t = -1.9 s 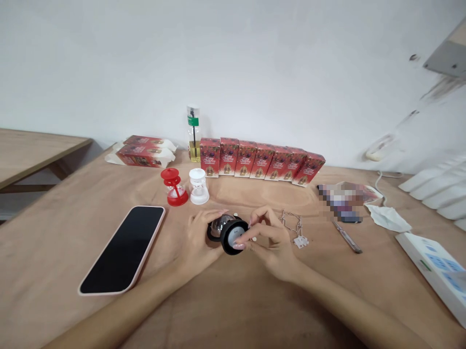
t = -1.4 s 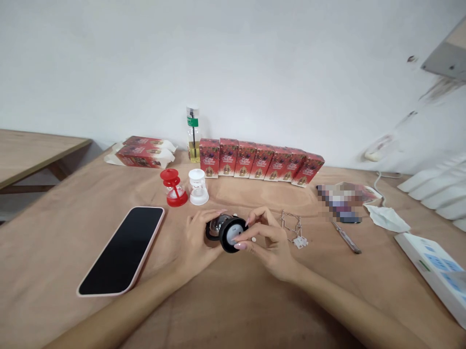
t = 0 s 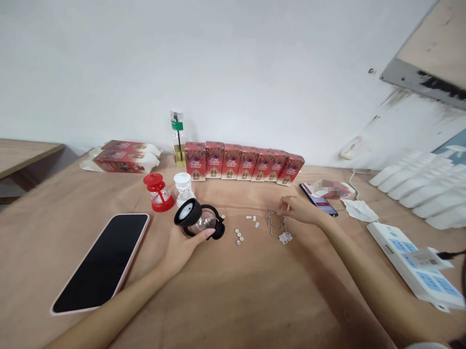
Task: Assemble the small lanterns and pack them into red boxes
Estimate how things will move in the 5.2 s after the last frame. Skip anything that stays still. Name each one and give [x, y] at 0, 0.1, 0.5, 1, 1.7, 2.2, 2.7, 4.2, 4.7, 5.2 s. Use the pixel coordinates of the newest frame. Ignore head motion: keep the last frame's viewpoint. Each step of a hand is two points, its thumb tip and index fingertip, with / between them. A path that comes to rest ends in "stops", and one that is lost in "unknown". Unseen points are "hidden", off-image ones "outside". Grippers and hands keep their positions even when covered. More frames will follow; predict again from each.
black lantern: [202, 220] [201, 220] [201, 220] [201, 219] [201, 219] [202, 218] [201, 216] [209, 222] [209, 222] [211, 225]
wire lantern handle: hidden hidden hidden hidden [278, 208] [251, 209] [231, 228] [238, 224] [237, 224] [238, 228]
left hand: [215, 225]/[206, 213] [211, 220]/[204, 211] [212, 217]/[204, 211] [210, 219]/[195, 203] [209, 217]/[195, 207] [206, 217]/[190, 202] [206, 215]/[194, 207] [213, 224]/[199, 214] stops
right hand: [281, 212]/[281, 211] [278, 213]/[280, 212] [279, 211]/[282, 214] [282, 214]/[280, 214] [282, 212]/[280, 210] [260, 207]/[253, 200] [238, 227]/[241, 227] [239, 224]/[245, 222] [241, 223]/[246, 224] [241, 224]/[247, 227]

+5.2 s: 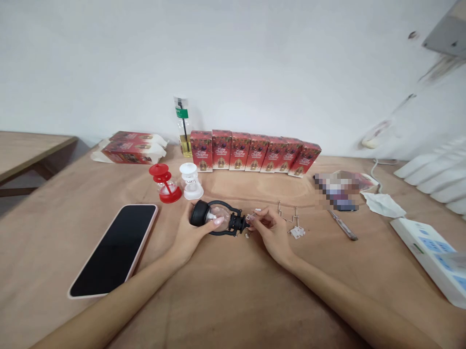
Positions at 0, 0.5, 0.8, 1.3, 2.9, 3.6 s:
black lantern: [218, 218] [219, 221] [221, 224] [225, 215] [224, 227] [244, 192]
wire lantern handle: [247, 221] [247, 224] [250, 223] [252, 192] hidden hidden
left hand: [220, 218]/[209, 205] [223, 222]/[210, 208] [225, 230]/[211, 212] [231, 226]/[218, 208] unknown
right hand: [250, 216]/[255, 220] [247, 219]/[251, 223] [247, 220]/[250, 225] [263, 188]/[263, 191] [232, 247]/[253, 200] [256, 182]/[243, 188]

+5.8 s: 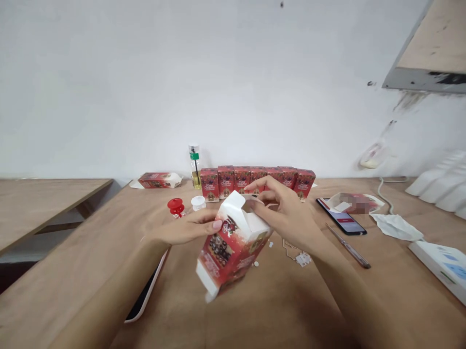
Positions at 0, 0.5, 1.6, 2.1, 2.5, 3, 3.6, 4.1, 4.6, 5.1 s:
red cardboard box: [232, 246] [244, 216] [231, 220] [230, 223] [233, 218] [229, 217] [226, 221] [232, 220] [230, 221] [228, 213]
left hand: [229, 219]/[234, 220] [249, 230]/[243, 197] [240, 223]/[242, 200] [242, 226]/[236, 206] [242, 225]/[236, 202] [237, 219]/[230, 212] [238, 222]/[236, 211] [248, 238]/[241, 195] [248, 234]/[233, 197] [245, 232]/[228, 189]
right hand: [251, 203]/[248, 192] [264, 203]/[262, 202] [253, 198]/[244, 198] [252, 215]/[244, 226] [255, 204]/[243, 207] [251, 201]/[247, 203] [236, 208]/[238, 202] [244, 206]/[248, 193] [244, 212]/[245, 194] [243, 204]/[241, 193]

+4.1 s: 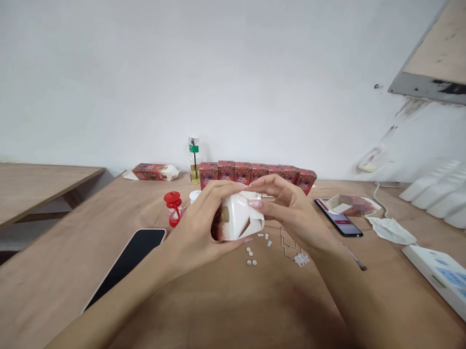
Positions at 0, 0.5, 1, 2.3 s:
red cardboard box: [237, 217] [235, 219] [232, 210] [211, 217]
left hand: [252, 237]/[248, 192] [253, 233]/[240, 193] [248, 231]/[233, 184] [187, 173]/[205, 182]
right hand: [251, 203]/[254, 190] [252, 209]/[251, 190] [250, 201]/[247, 189] [233, 260]/[203, 250]

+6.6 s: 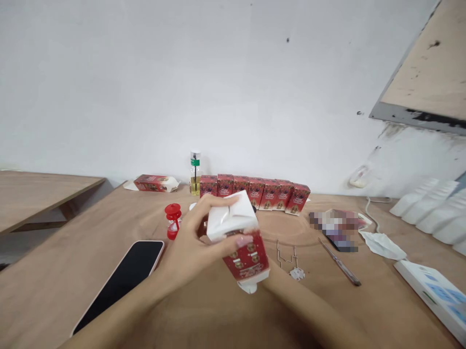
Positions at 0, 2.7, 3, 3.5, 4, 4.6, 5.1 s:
black lantern: hidden [252, 217] [252, 217] [251, 223] [259, 205] [246, 227] [246, 240]
wire lantern handle: hidden hidden hidden hidden [256, 193] [249, 208] [254, 214]
red cardboard box: [239, 240] [254, 265] [233, 267] [228, 262] [228, 262] [226, 276] [232, 276]
left hand: [244, 232]/[234, 206] [256, 283]/[261, 238] [236, 285]/[244, 250] unknown

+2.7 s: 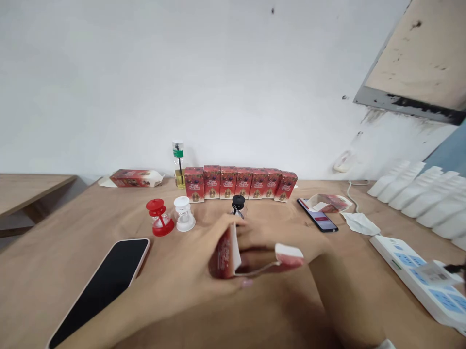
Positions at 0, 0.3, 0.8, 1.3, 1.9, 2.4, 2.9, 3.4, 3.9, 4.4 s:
black lantern: [238, 207] [238, 207] [240, 214] [245, 196] [229, 220] [225, 236] [234, 222] [244, 224] [237, 228] [234, 238]
wire lantern handle: hidden hidden hidden [243, 183] [235, 199] [239, 205] [232, 205] [239, 209] [226, 233] [224, 239]
red cardboard box: [244, 254] [224, 258] [218, 254] [218, 254] [216, 267] [223, 266] [229, 266] [235, 265] stops
left hand: [244, 274]/[247, 229] [223, 278]/[231, 242] unknown
right hand: [245, 253]/[232, 258] [243, 207]/[237, 181] [236, 219]/[235, 199] [241, 201]/[249, 172] [237, 221]/[231, 194] [239, 226]/[231, 204] [237, 228]/[243, 193] [243, 234]/[248, 198] [232, 245]/[239, 210] [235, 245]/[223, 202]

